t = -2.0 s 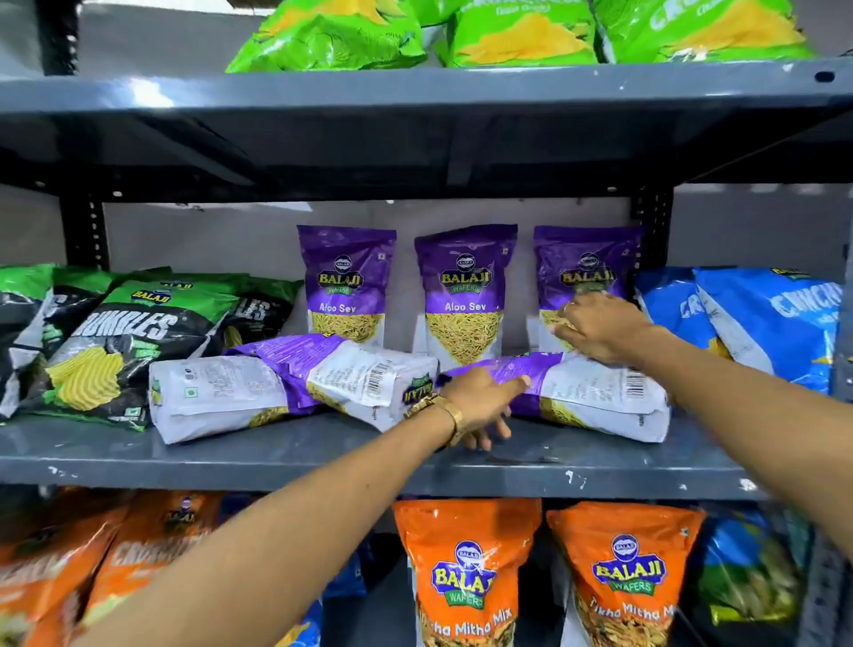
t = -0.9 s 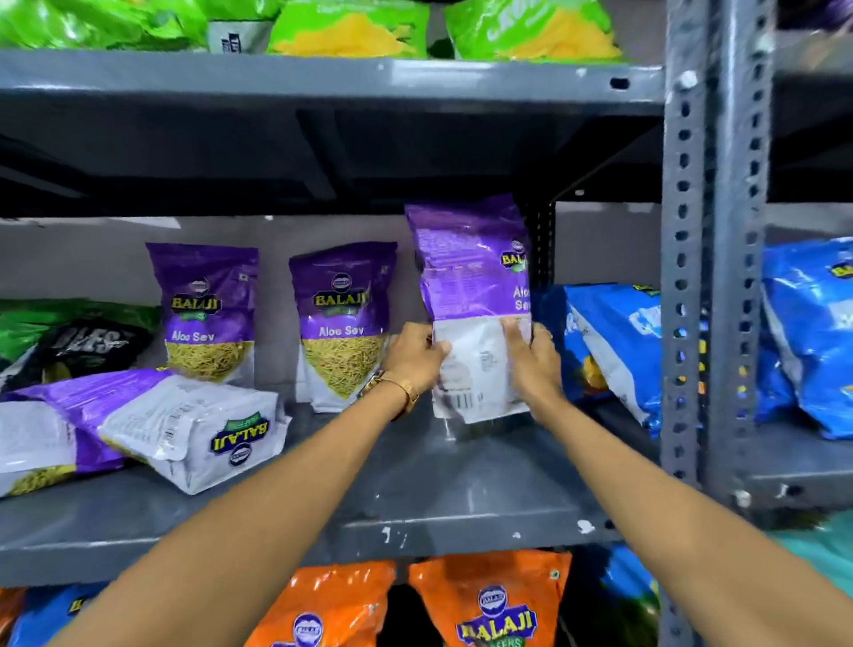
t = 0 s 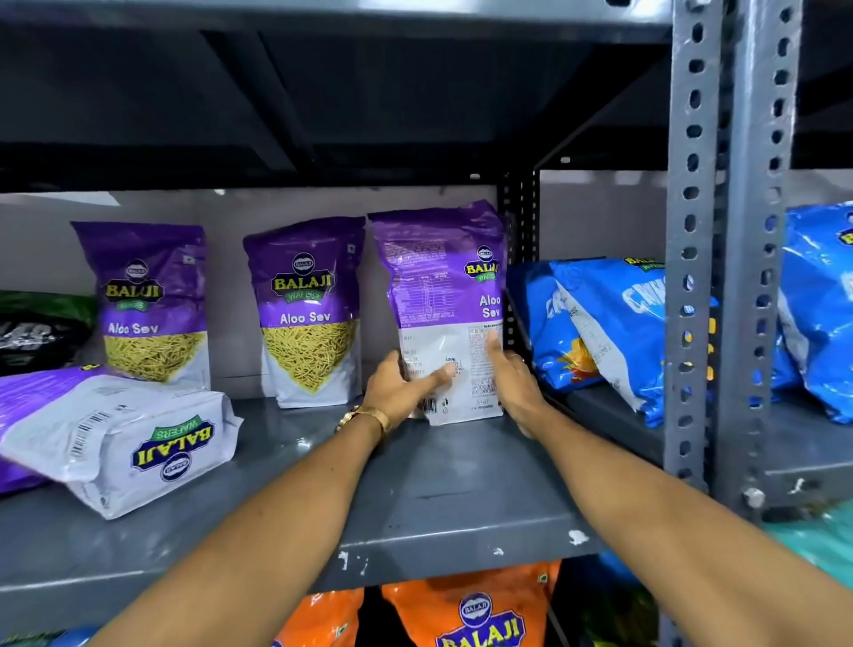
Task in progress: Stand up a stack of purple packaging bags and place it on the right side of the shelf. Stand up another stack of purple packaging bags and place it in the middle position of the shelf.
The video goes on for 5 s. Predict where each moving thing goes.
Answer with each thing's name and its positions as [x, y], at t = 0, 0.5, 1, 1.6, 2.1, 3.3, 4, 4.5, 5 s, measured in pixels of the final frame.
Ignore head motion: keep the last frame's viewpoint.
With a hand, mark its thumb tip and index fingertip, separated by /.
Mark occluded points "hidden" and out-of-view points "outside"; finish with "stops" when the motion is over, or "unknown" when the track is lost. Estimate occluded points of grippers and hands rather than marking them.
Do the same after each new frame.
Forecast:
purple Aloo Sev bag: [446, 315] [452, 317] [465, 314] [457, 310] [461, 311] [492, 311] [475, 318] stops
purple Aloo Sev bag: [100, 434] [100, 434] [100, 434] [100, 434] [100, 434] [100, 434] [100, 434] [106, 426] [144, 360]
left hand: [455, 370]/[427, 361] [423, 343]/[419, 362] [449, 399]/[441, 376] [418, 383]/[415, 389] [417, 396]/[405, 404] [425, 425]/[419, 427] [213, 398]/[208, 388] [60, 418]/[0, 488] [145, 420]/[104, 463]
right hand: [487, 329]/[484, 351] [522, 320]/[497, 371] [522, 329]/[509, 344] [517, 379]/[502, 378] [523, 390]/[517, 393] [565, 429]/[554, 423] [340, 359]/[335, 348] [143, 372]/[180, 424] [196, 363]/[206, 378]

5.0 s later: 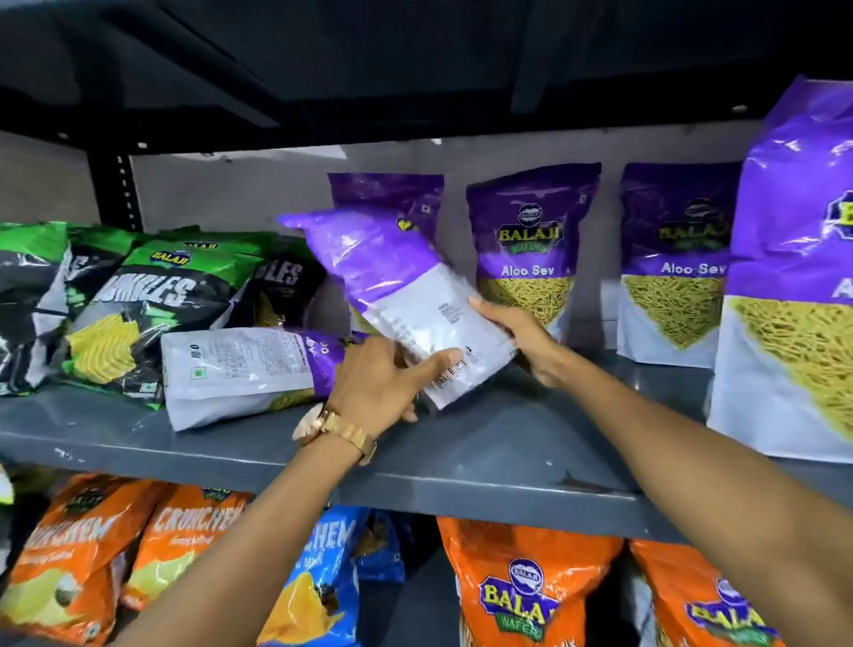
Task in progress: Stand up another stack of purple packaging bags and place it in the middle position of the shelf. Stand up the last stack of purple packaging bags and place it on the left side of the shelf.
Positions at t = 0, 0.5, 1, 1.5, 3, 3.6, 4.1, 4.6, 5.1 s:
purple Aloo Sev bag: [407, 300] [511, 274] [526, 275] [533, 280] [539, 278] [556, 286] stops
purple Aloo Sev bag: [260, 375] [260, 375] [260, 375] [260, 375] [260, 375] [260, 375] [260, 375] [297, 370] [320, 364]
left hand: [462, 355]/[417, 387] [497, 362]/[476, 348] [496, 357]/[492, 340] [512, 322]/[498, 321] [474, 360]/[468, 353] [478, 389]/[475, 384] [343, 347]/[358, 323] [252, 325]/[252, 336] [278, 323]/[277, 313]
right hand: [466, 308]/[457, 321] [535, 333]/[537, 317] [577, 296]/[548, 308] [563, 290]/[571, 344] [604, 359]/[604, 359] [628, 393]/[629, 379] [489, 428]/[477, 417] [260, 345]/[305, 395] [280, 349]/[300, 405]

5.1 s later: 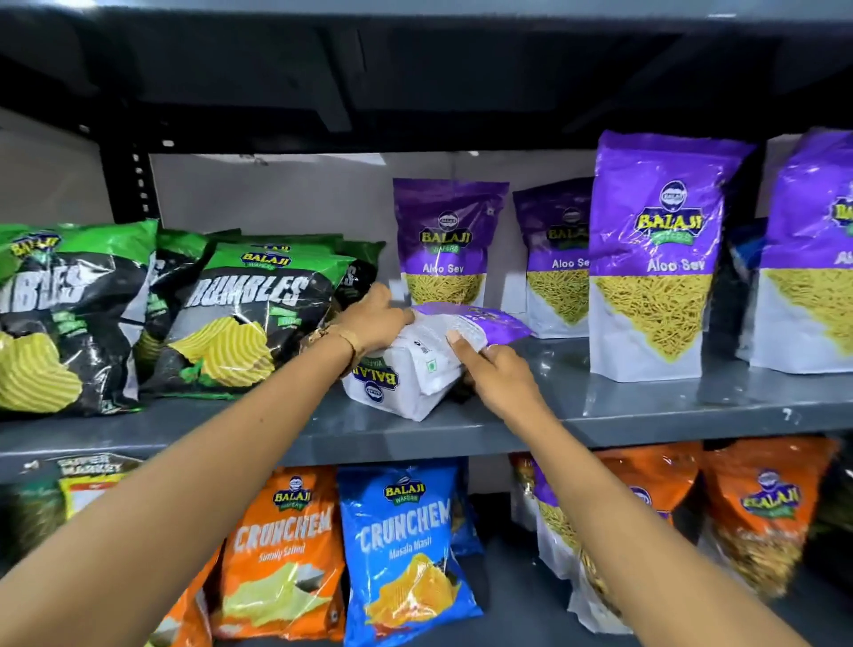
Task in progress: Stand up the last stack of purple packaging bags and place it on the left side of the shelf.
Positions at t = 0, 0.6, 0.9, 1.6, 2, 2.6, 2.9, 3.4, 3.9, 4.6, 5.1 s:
purple Aloo Sev bag: [429, 352] [459, 274] [450, 271] [452, 269] [451, 273] [450, 267] [449, 267] [458, 269] stops
left hand: [416, 313]/[396, 306] [443, 306]/[394, 264] [447, 317]/[411, 263] [437, 312]/[399, 296] [440, 298]/[425, 309] [428, 324]/[414, 314] [429, 322]/[409, 319] [431, 339]/[410, 334] [427, 358]/[409, 352] [525, 331]/[498, 286] [673, 337]/[611, 319]
right hand: [452, 331]/[469, 380] [484, 306]/[480, 308] [482, 310]/[479, 301] [489, 280]/[473, 293] [487, 276]/[479, 311] [483, 303]/[477, 319] [478, 305]/[473, 319] [491, 319]/[500, 352] [499, 338]/[494, 360] [572, 325]/[566, 308] [673, 331]/[691, 314]

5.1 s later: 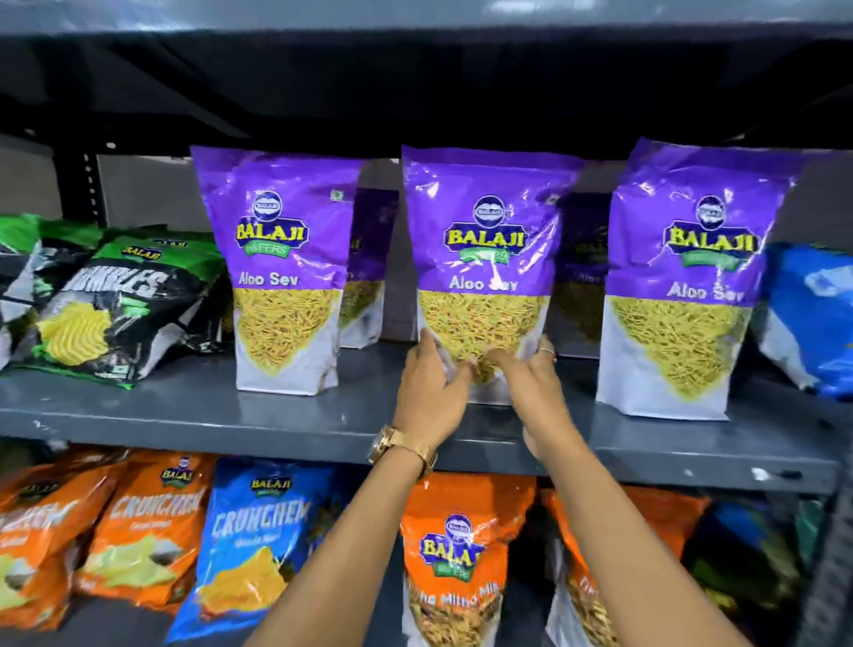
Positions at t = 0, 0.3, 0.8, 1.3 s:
purple Aloo Sev bag: [685, 283] [685, 283] [669, 280] [654, 279]
left hand: [474, 359]/[434, 334] [468, 359]/[417, 328] [634, 372]/[605, 351] [637, 380]/[626, 379]
right hand: [487, 354]/[506, 337] [473, 356]/[509, 330] [726, 349]/[779, 338] [713, 349]/[722, 338]

